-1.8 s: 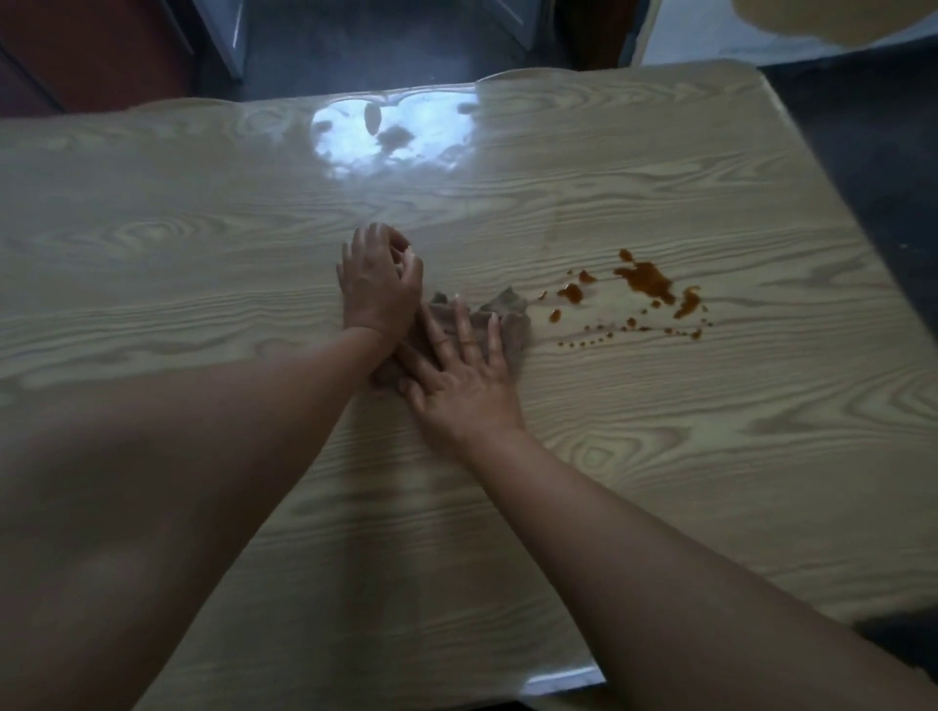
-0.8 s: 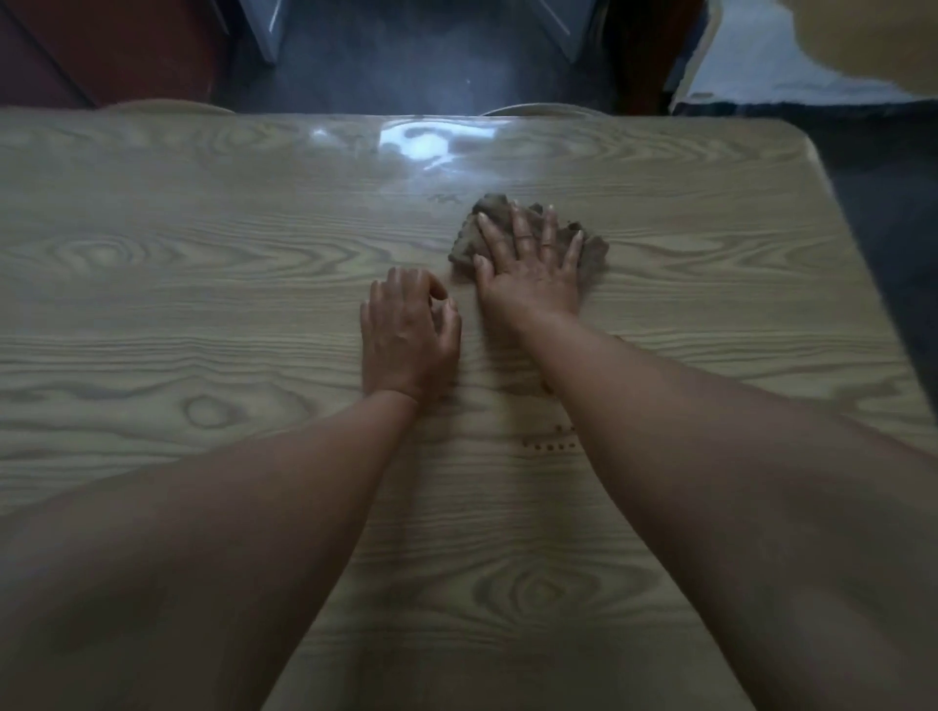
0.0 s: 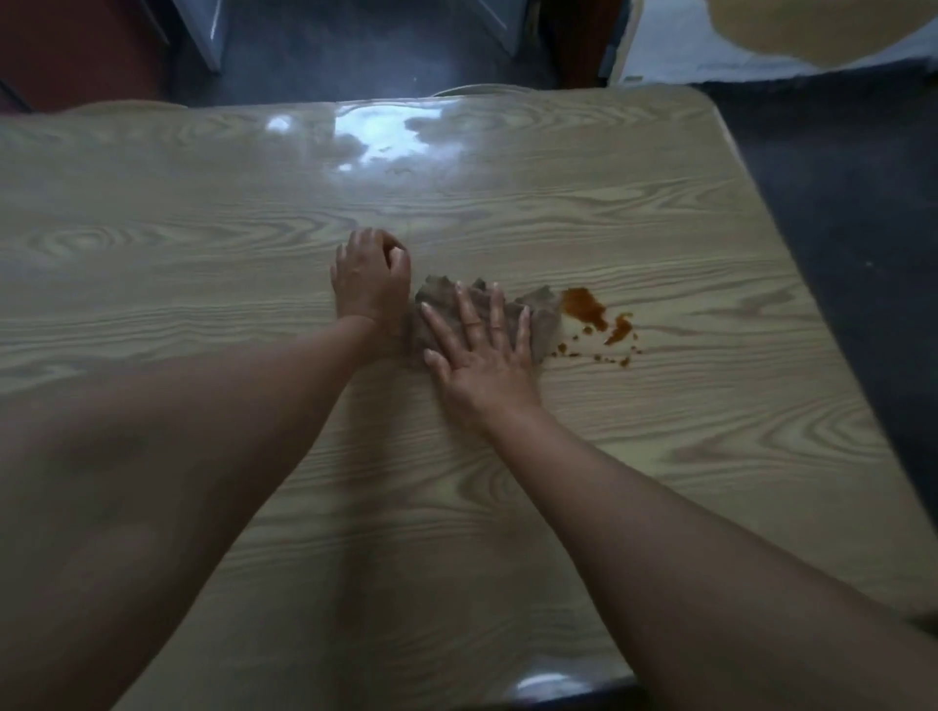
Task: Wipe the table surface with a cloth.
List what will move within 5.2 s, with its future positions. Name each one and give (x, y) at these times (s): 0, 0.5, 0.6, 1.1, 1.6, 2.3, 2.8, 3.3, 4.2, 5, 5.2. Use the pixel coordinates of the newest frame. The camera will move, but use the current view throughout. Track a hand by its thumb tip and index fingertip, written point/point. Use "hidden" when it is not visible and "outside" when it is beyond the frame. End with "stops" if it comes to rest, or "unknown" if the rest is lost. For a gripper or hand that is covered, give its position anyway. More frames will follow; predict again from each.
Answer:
brown cloth: (484, 320) (478, 361) (497, 341) (599, 273) (574, 356) (634, 331) (480, 246) (458, 205) (653, 300) (634, 391) (565, 424)
left hand: (395, 250)/(395, 254) (416, 260)/(416, 254) (420, 261)/(419, 256) (468, 301)/(455, 294) (477, 313)/(469, 310) (477, 294)/(464, 293) (420, 236)/(407, 226) (350, 245)/(343, 231) (520, 314)/(520, 302) (412, 397)/(427, 388) (378, 409)/(397, 403)
right hand: (428, 346)/(427, 296) (446, 411)/(423, 358) (458, 373)/(444, 321) (563, 290)/(570, 245) (531, 397)/(558, 318) (585, 337)/(618, 297) (456, 270)/(444, 234) (420, 217)/(427, 181) (624, 324)/(632, 275) (605, 432)/(613, 373) (521, 462)/(539, 400)

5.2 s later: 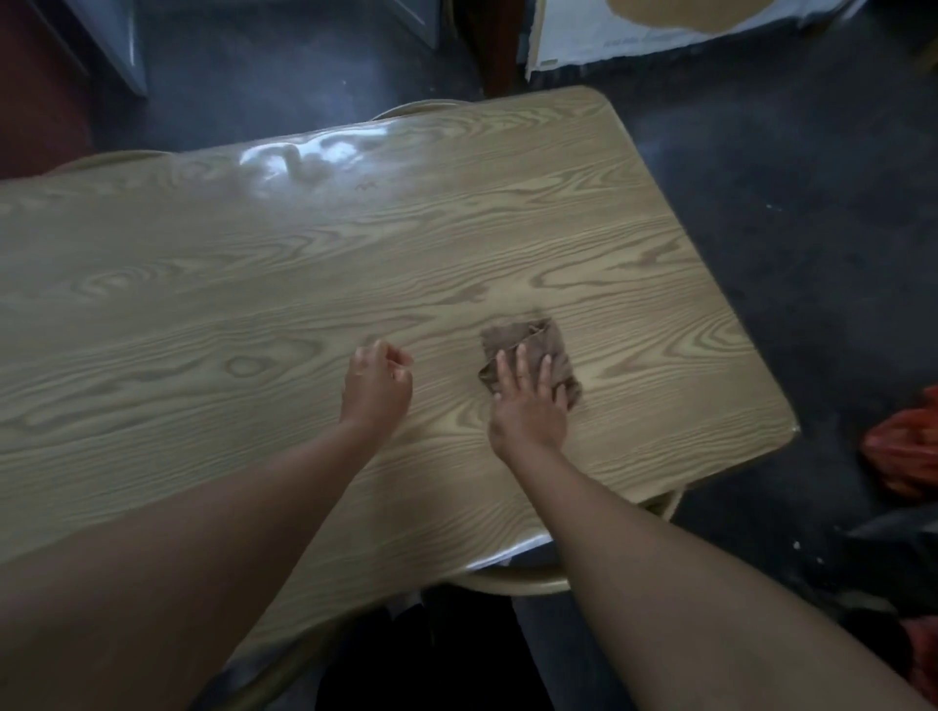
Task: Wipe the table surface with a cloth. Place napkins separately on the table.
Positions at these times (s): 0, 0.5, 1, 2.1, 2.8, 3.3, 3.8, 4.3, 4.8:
brown cloth: (528, 364) (360, 417) (180, 432) outside stops
left hand: (393, 369)/(404, 363) (260, 429)/(273, 421) (67, 502)/(72, 494) outside outside outside outside outside outside
right hand: (499, 391)/(505, 346) (331, 460)/(316, 415) (124, 485)/(124, 481) outside outside outside (31, 561)/(12, 571) (45, 562)/(46, 552) (85, 584)/(64, 586)

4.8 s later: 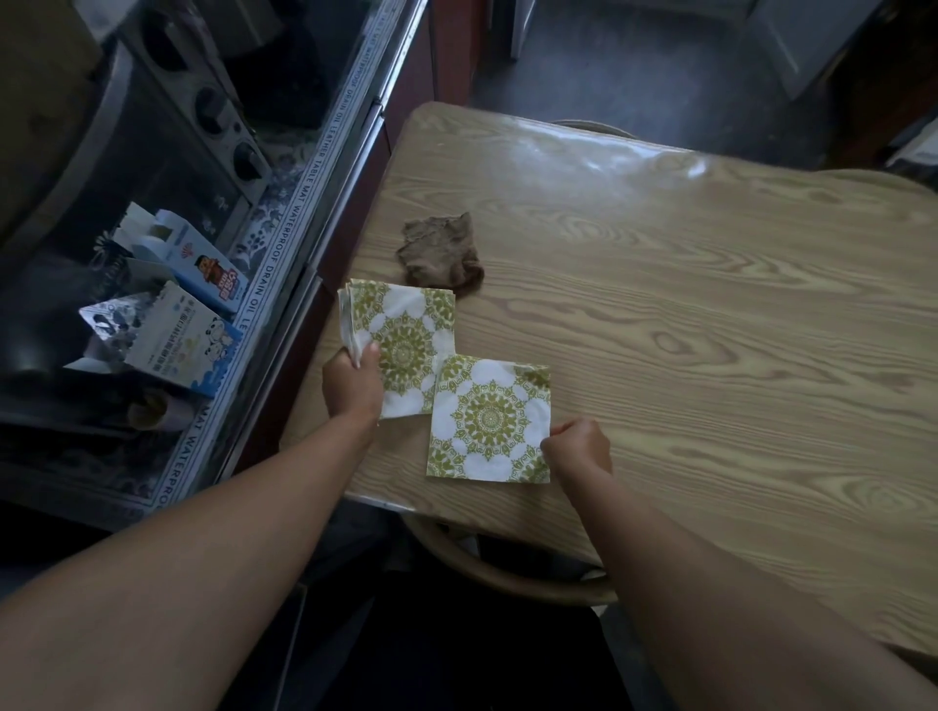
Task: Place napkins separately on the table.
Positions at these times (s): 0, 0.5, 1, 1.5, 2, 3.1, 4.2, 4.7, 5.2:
stack of green patterned napkins: (400, 349) (442, 338) (484, 328) (475, 316) (518, 307) (836, 495) (892, 517) outside outside
green patterned napkin: (490, 419) (525, 428) (539, 433) stops
green patterned napkin: hidden hidden hidden hidden hidden hidden (896, 543) outside (909, 530)
left hand: (372, 342)/(375, 350) (421, 332)/(426, 342) (458, 319)/(459, 325) (447, 308)/(448, 316) (490, 300)/(488, 308) (790, 470)/(765, 468) (878, 512)/(843, 500) (918, 484)/(867, 476) outside/(909, 467)
right hand: (555, 447)/(544, 440) (584, 468)/(582, 458) (599, 479)/(595, 467) (604, 481)/(600, 472) (616, 464)/(620, 466) (865, 510)/(850, 507) outside outside outside

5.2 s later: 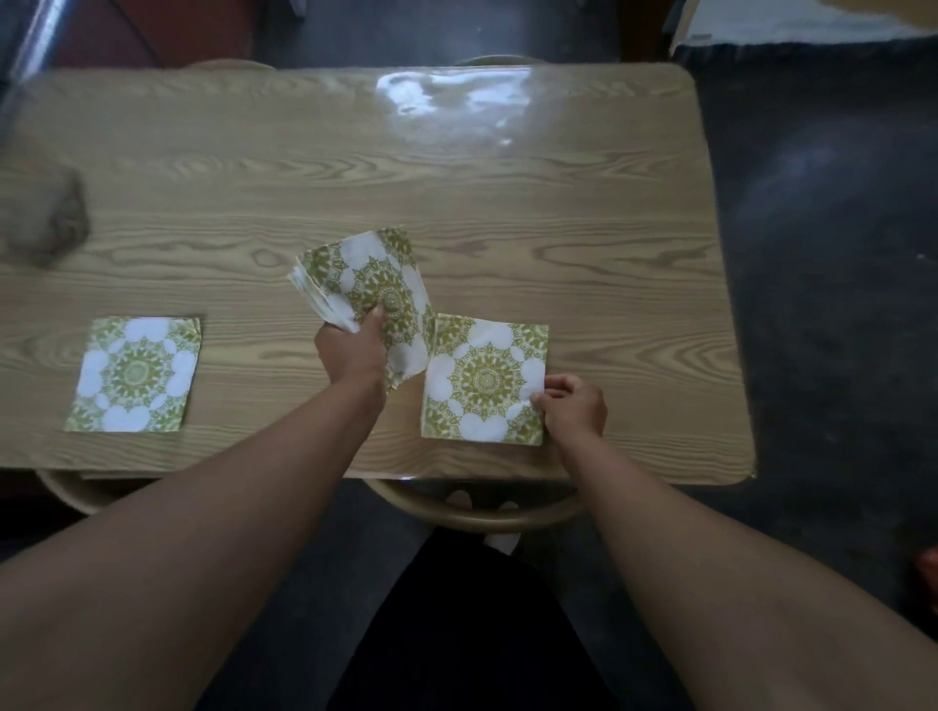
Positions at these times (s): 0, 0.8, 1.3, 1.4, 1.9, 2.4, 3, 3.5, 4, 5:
stack of green patterned napkins: (372, 301) (388, 260) (568, 328) (593, 324) (730, 302) (704, 205) (697, 59) (629, 3) outside (536, 75)
left hand: (381, 306)/(363, 315) (408, 265)/(391, 271) (571, 325)/(541, 330) (596, 323)/(557, 329) (733, 302)/(698, 311) (704, 220)/(667, 237) (692, 64)/(666, 97) (626, 11)/(607, 49) outside/(523, 13) (556, 80)/(559, 107)
right hand: (533, 398)/(540, 385) (545, 374)/(550, 368) (669, 313)/(626, 337) (658, 322)/(644, 333) (777, 304)/(776, 288) (754, 189)/(755, 173) (741, 25)/(729, 21) outside outside (494, 43)/(486, 56)

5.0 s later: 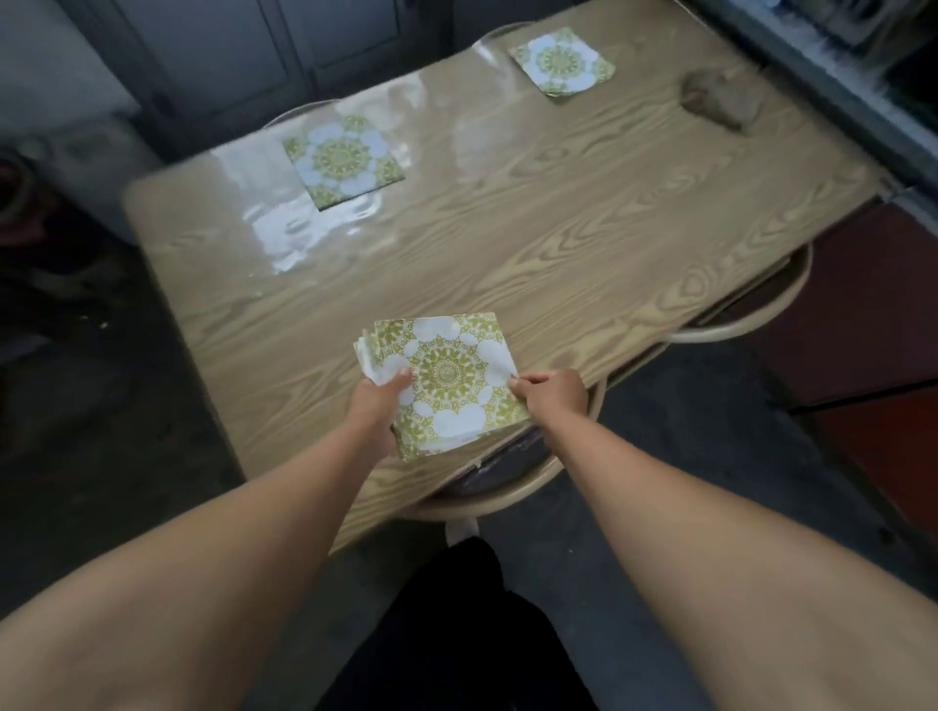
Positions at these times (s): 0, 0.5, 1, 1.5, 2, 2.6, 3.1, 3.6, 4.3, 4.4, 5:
stack of green patterned napkins: (444, 380) (352, 373) (333, 384) (316, 359) (349, 335) (366, 327) (450, 341) (509, 323) (689, 276) (701, 268) (737, 208)
left hand: (414, 368)/(405, 375) (331, 362)/(328, 380) (306, 377)/(306, 392) (286, 359)/(290, 369) (321, 329)/(326, 342) (339, 320)/(343, 331) (449, 330)/(434, 335) (492, 320)/(474, 327) (649, 272)/(638, 282) (664, 263)/(651, 272) (717, 221)/(696, 221)
right hand: (508, 380)/(513, 378) (514, 361)/(513, 365) (486, 373)/(497, 369) (496, 378)/(500, 374) (481, 369)/(488, 364) (487, 361)/(500, 364) (497, 308)/(502, 327) (555, 317)/(567, 311) (741, 253)/(751, 254) (752, 246)/(763, 248) (781, 203)/(789, 196)

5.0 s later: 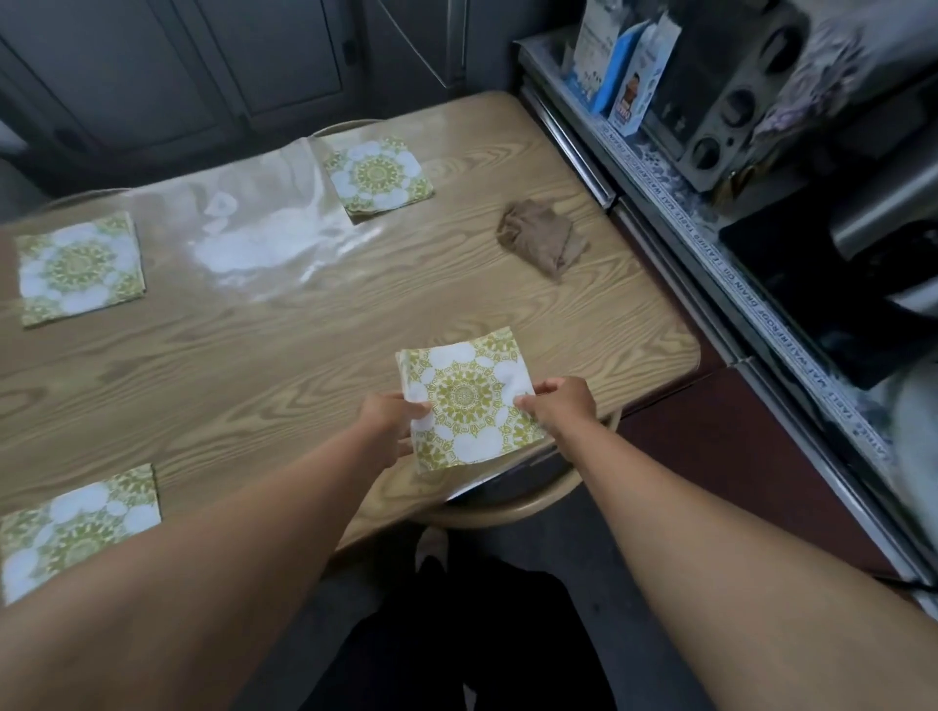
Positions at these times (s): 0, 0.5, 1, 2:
stack of green patterned napkins: (465, 397) (502, 370) (516, 371) (493, 369)
left hand: (432, 414)/(425, 403) (469, 388)/(459, 386) (477, 400)/(466, 396) (448, 399)/(432, 390)
right hand: (514, 398)/(527, 391) (548, 358)/(558, 357) (562, 351)/(566, 355) (538, 357)/(545, 355)

